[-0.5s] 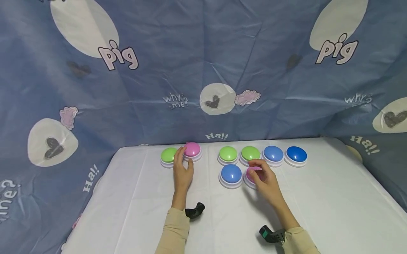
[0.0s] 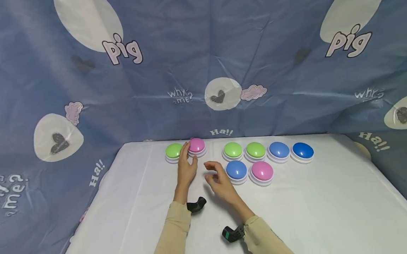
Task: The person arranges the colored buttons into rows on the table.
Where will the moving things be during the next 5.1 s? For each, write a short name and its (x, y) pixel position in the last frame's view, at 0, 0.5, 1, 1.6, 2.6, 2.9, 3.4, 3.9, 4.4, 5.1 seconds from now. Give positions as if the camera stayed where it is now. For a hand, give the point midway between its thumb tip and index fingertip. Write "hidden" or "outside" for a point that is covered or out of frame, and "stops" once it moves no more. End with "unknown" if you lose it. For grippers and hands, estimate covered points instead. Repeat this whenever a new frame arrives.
pink button with white base: (196, 147) (196, 147) (196, 146) (195, 147) (196, 156) (197, 160) (200, 165) (207, 160) (220, 158) (240, 155)
left hand: (188, 150) (189, 149) (187, 148) (187, 150) (188, 157) (188, 161) (191, 166) (197, 161) (210, 158) (231, 155)
right hand: (202, 170) (197, 163) (198, 155) (196, 153) (195, 157) (196, 162) (201, 166) (208, 161) (220, 160) (241, 156)

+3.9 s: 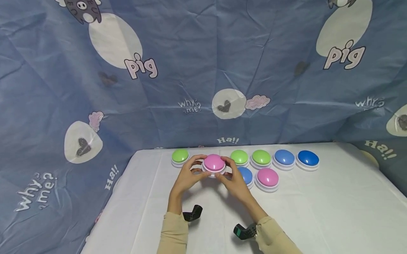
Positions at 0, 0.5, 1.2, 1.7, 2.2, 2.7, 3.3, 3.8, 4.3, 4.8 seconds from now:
pink button with white base: (214, 164) (226, 162) (245, 159) (257, 158) (267, 159) (278, 161) (289, 164) (293, 166) (296, 170) (297, 173)
left hand: (205, 165) (216, 162) (236, 160) (248, 159) (258, 160) (268, 162) (280, 164) (284, 166) (286, 169) (287, 173)
right hand: (215, 165) (226, 164) (246, 161) (257, 160) (268, 160) (278, 162) (290, 165) (293, 167) (296, 170) (297, 173)

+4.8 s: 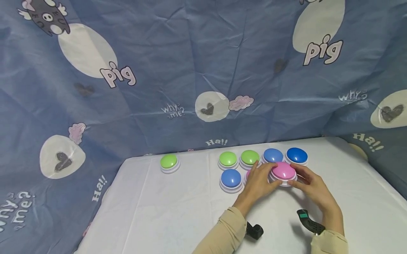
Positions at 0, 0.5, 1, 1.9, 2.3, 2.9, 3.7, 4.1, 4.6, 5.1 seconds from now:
left hand: (274, 172) (274, 174) (274, 177) (252, 163) (197, 153) (158, 161) (162, 166) (162, 166) (163, 164) (166, 164)
right hand: (284, 172) (284, 175) (283, 177) (278, 165) (225, 167) (176, 177) (172, 168) (172, 167) (174, 167) (177, 167)

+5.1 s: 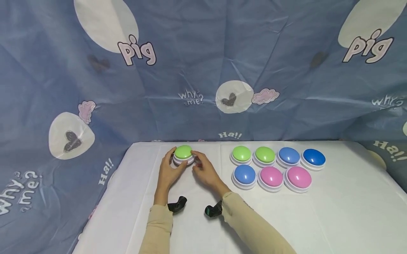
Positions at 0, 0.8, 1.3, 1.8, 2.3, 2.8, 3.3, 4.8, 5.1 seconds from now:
green button with white base: (183, 154) (196, 155) (206, 151) (217, 152) (232, 153) (245, 155) (263, 155) (326, 167) (331, 171)
left hand: (177, 154) (189, 155) (197, 150) (208, 150) (222, 152) (236, 154) (254, 154) (314, 165) (320, 170)
right hand: (189, 159) (198, 157) (206, 152) (218, 152) (233, 155) (247, 157) (266, 157) (324, 168) (330, 173)

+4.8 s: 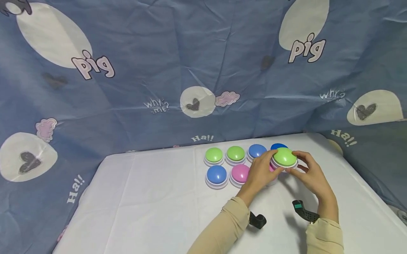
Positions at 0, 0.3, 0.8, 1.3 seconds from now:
green button with white base: (285, 159) (290, 162) (294, 168) (295, 171)
left hand: (276, 158) (282, 163) (286, 168) (286, 171)
right hand: (285, 161) (291, 165) (293, 170) (293, 172)

